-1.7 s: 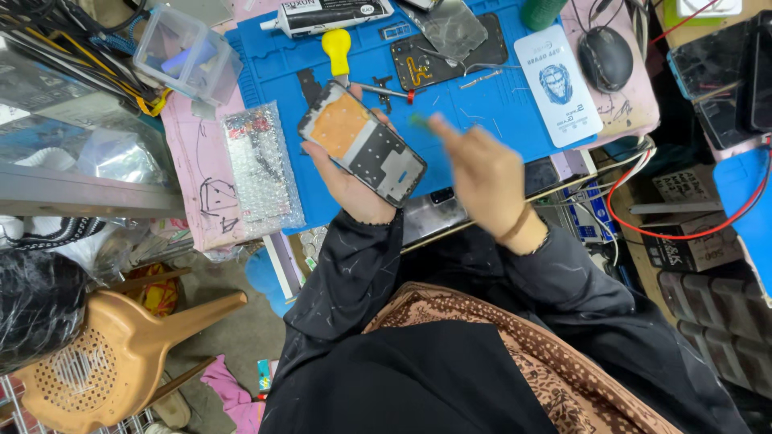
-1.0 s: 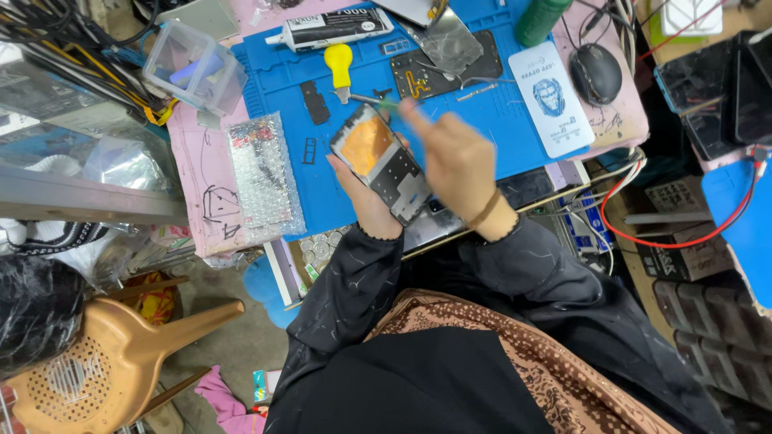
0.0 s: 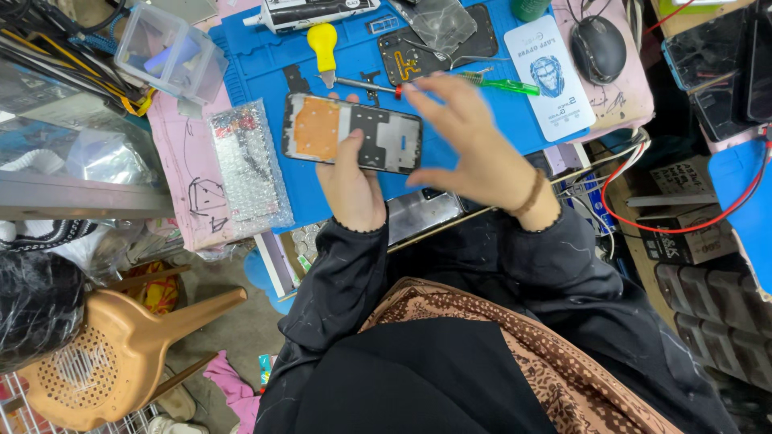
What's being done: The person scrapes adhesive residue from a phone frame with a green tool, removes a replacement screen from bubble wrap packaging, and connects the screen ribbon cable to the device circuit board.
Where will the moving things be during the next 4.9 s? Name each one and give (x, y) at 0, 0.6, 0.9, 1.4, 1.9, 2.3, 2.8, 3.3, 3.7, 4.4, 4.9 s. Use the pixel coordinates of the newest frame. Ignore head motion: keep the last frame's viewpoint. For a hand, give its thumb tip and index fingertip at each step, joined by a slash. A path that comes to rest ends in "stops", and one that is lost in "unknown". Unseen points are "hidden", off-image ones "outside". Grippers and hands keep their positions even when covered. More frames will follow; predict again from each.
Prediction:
phone frame with copper patch: (352, 134) (401, 150) (366, 158) (314, 103) stops
green brush: (502, 84) (502, 84) (502, 84) (465, 100) (425, 118) (417, 130) (423, 167) (438, 145) (406, 149) (384, 123) (427, 181)
left hand: (355, 137)/(331, 99) (289, 173)/(306, 150) (326, 172)/(325, 152) (269, 142)/(281, 116) stops
right hand: (415, 175)/(412, 94) (431, 185)/(417, 111) (479, 121)/(492, 68) (501, 118)/(504, 105) (465, 131)/(443, 110) (456, 147)/(437, 129) (470, 161)/(442, 150) (473, 166)/(454, 149) (441, 154)/(422, 145) (420, 137)/(401, 125) (466, 188)/(446, 171)

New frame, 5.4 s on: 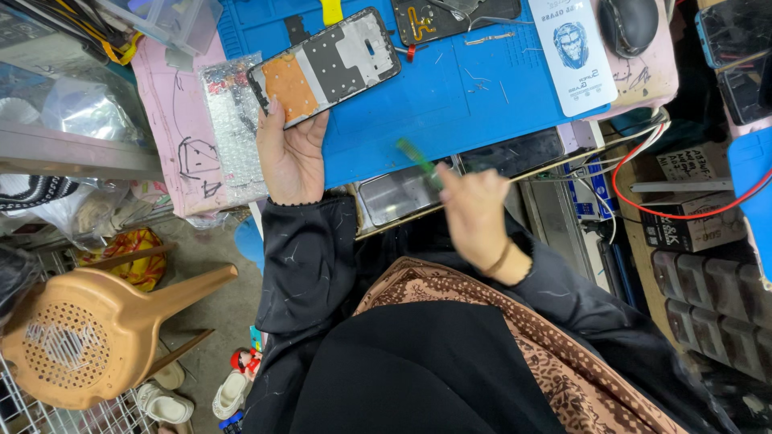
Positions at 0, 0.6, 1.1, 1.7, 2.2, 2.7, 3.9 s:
phone frame with copper patch: (323, 69) (331, 75) (401, 109) (396, 119) stops
green brush: (421, 163) (415, 162) (574, 40) (536, 74) stops
bubble wrap sleeve: (234, 131) (234, 131) (234, 131) (234, 131) (235, 107) (186, 110) (358, 187)
left hand: (271, 104)/(286, 78) (278, 108)/(286, 78) (364, 123)/(352, 87) (335, 106)/(313, 141) (262, 115)/(206, 81) (130, 104)/(185, 63) (386, 203)/(320, 129)
right hand: (444, 193)/(436, 166) (436, 190)/(425, 166) (569, 79)/(570, 48) (544, 95)/(546, 112) (465, 123)/(471, 126) (401, 190)/(395, 188) (398, 176)/(397, 165)

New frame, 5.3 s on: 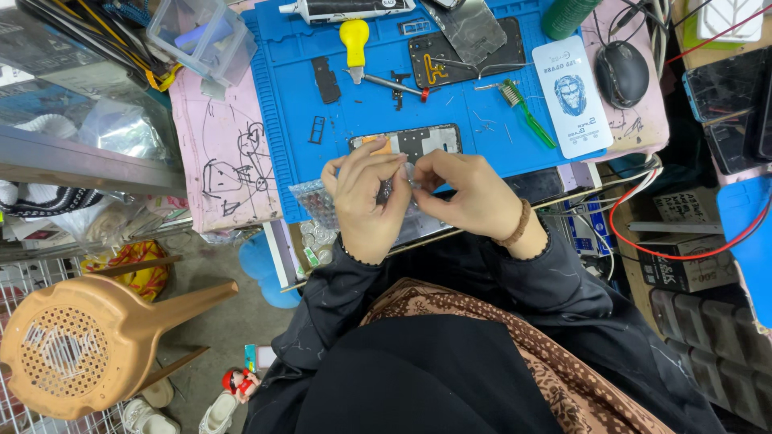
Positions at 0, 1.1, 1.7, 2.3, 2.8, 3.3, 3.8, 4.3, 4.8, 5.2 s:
bubble wrap sleeve: (386, 207) (399, 207) (387, 195) (391, 187) (388, 185) (375, 167) (351, 177) (257, 175) (269, 164) (269, 164)
replacement screen with ribbon cable: hidden hidden hidden hidden hidden (439, 134) (513, 95) (571, 114) (486, 148) (514, 147)
left hand: (403, 173)/(401, 171) (383, 182)/(389, 177) (368, 191)/(382, 182) (413, 236)/(350, 163) (370, 193)/(393, 152) (349, 210)/(336, 133) (332, 219)/(311, 153) (342, 207)/(283, 127) (485, 213)/(441, 133) (473, 223)/(429, 133)
right hand: (418, 197)/(419, 179) (413, 193)/(407, 184) (422, 195)/(409, 177) (426, 160)/(434, 161) (426, 188)/(425, 185) (477, 125)/(475, 132) (591, 74)/(582, 89) (662, 70)/(639, 57) (555, 116)/(509, 99) (518, 176)/(510, 117)

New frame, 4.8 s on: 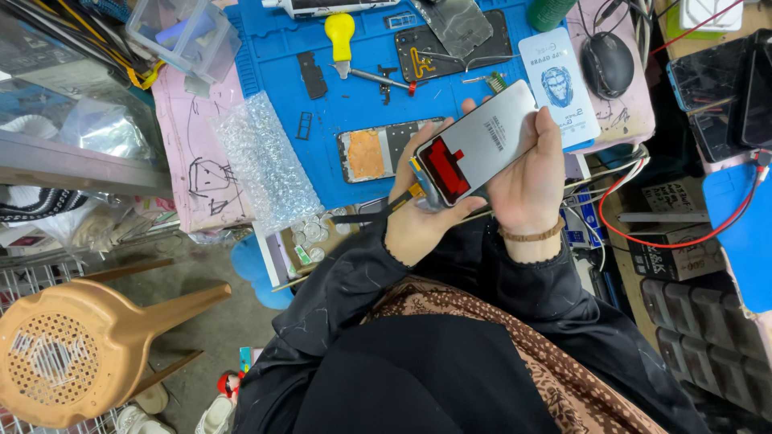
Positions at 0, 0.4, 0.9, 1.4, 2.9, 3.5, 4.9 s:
phone frame with copper patch: (388, 149) (388, 149) (398, 147) (398, 132) (367, 121) (373, 125) (367, 129)
replacement screen with ribbon cable: (478, 142) (507, 140) (587, 110) (579, 114) (603, 122) (600, 122) (619, 89)
left hand: (479, 208)/(432, 128) (467, 218)/(420, 128) (376, 188)/(341, 130) (392, 165)/(357, 95) (321, 132)/(348, 67) (333, 141)/(358, 73) (312, 132)/(350, 74)
right hand: (547, 108)/(500, 92) (511, 170)/(502, 111) (595, 140)/(584, 89) (581, 140)/(575, 88) (562, 173)/(590, 106) (561, 178)/(588, 102) (613, 112)/(612, 75)

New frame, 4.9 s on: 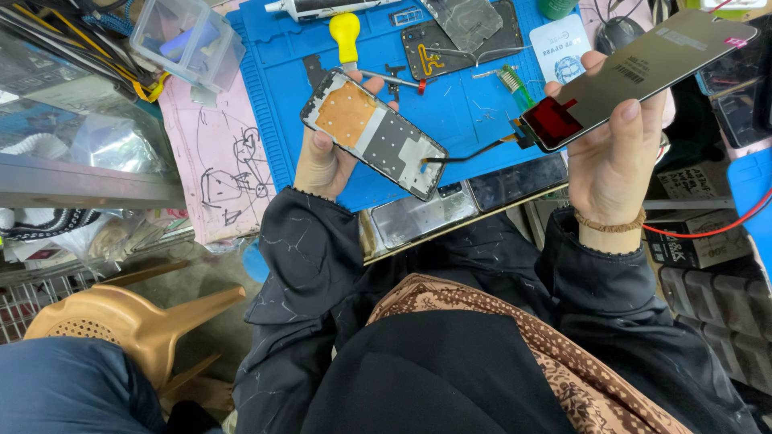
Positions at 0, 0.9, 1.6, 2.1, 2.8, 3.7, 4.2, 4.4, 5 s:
phone frame with copper patch: (374, 134) (368, 125) (378, 133) (378, 135) (378, 133) (386, 134) (387, 134) (385, 132) (395, 132)
replacement screen with ribbon cable: (637, 80) (629, 101) (602, 92) (601, 80) (548, 94) (489, 111) (475, 110) (472, 110) (448, 108)
left hand: (319, 139)/(355, 78) (313, 130)/(346, 69) (337, 141)/(364, 81) (337, 137)/(366, 81) (339, 138)/(363, 82) (356, 144)/(370, 82) (357, 145)/(371, 82) (355, 142)/(369, 79) (386, 157)/(383, 76)
right hand: (632, 104)/(629, 64) (607, 138)/(630, 81) (564, 136)/(600, 64) (556, 135)/(606, 45) (503, 150)/(553, 63) (462, 185)/(492, 118) (456, 188)/(479, 112) (459, 186)/(477, 114) (443, 187)/(454, 118)

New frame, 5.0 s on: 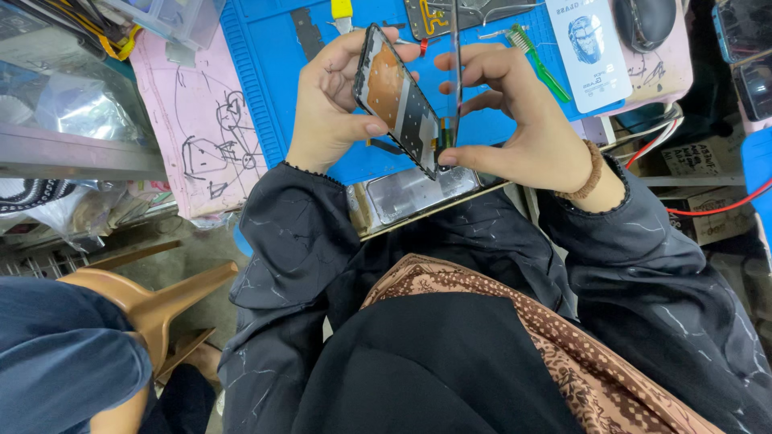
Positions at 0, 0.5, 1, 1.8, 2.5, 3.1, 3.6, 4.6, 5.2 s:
phone frame with copper patch: (397, 101) (386, 104) (397, 108) (388, 87) (389, 127) (408, 148) (400, 135) (441, 150) (439, 187)
replacement screen with ribbon cable: (457, 75) (494, 67) (472, 71) (404, 87) (389, 123) (411, 148) (397, 132) hidden hidden
left hand: (387, 130)/(385, 36) (353, 120)/(367, 37) (373, 126)/(375, 44) (410, 142)/(397, 39) (375, 147)/(390, 56) (358, 153)/(367, 50) (352, 118)/(326, 64) (402, 196)/(409, 144) (423, 177)/(437, 155)
right hand: (448, 164)/(464, 87) (461, 152)/(498, 70) (447, 163)/(483, 86) (424, 177)/(418, 94) (408, 215)/(403, 113) (486, 171)/(461, 173) (457, 191)/(454, 161) (519, 133)/(512, 83) (474, 163)/(470, 115)

